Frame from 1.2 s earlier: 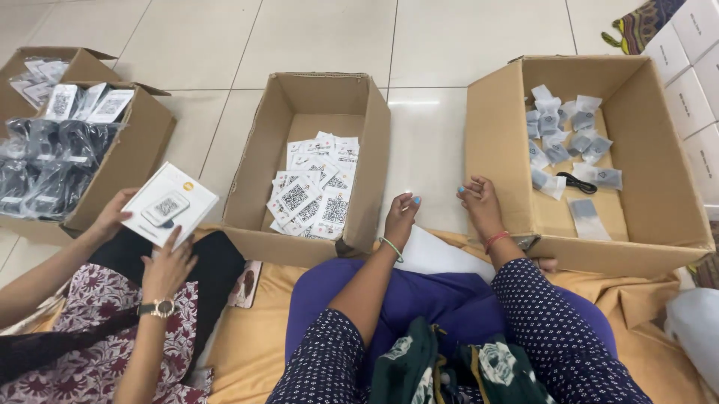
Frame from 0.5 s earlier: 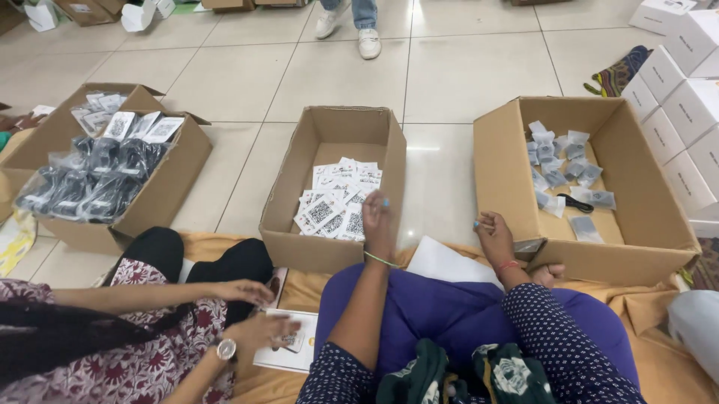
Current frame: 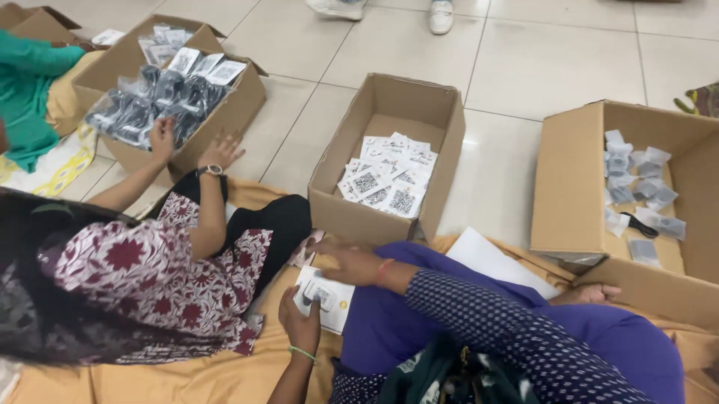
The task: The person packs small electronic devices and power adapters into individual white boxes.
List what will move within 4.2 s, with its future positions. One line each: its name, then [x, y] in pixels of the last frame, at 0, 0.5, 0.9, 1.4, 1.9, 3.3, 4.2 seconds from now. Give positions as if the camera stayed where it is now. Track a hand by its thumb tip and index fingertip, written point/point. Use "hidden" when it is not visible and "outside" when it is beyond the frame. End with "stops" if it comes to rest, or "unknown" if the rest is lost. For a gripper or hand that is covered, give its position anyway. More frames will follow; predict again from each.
white product box with QR device picture: [322, 300] [310, 306] [298, 280] [479, 216] [500, 200] [500, 219] [507, 217]
left hand: [316, 297]/[295, 285] [304, 318]/[293, 311] [307, 296]/[270, 285] [449, 184]/[451, 168] [494, 198]/[459, 192] [475, 217]/[457, 201] [491, 204]/[493, 190]
right hand: [326, 272]/[318, 247] [316, 305]/[315, 275] [309, 271]/[309, 241] [523, 216]/[528, 186] [522, 215]/[522, 216] [544, 220]/[529, 223] [501, 242]/[502, 246]

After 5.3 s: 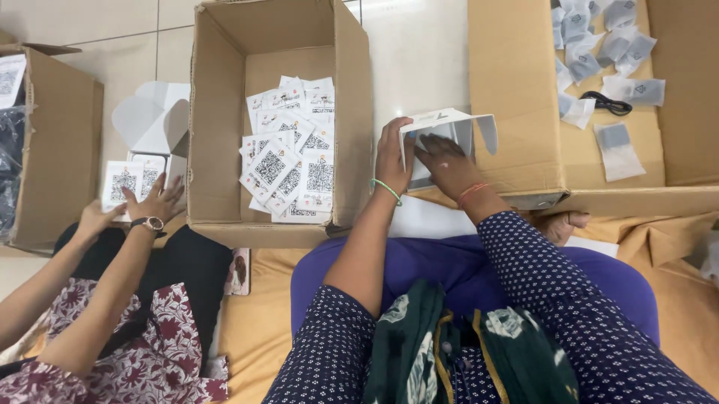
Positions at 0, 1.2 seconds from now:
left hand: [409, 136]/[408, 119] [422, 153]/[412, 119]
right hand: [432, 170]/[418, 148] [442, 151]/[445, 132]

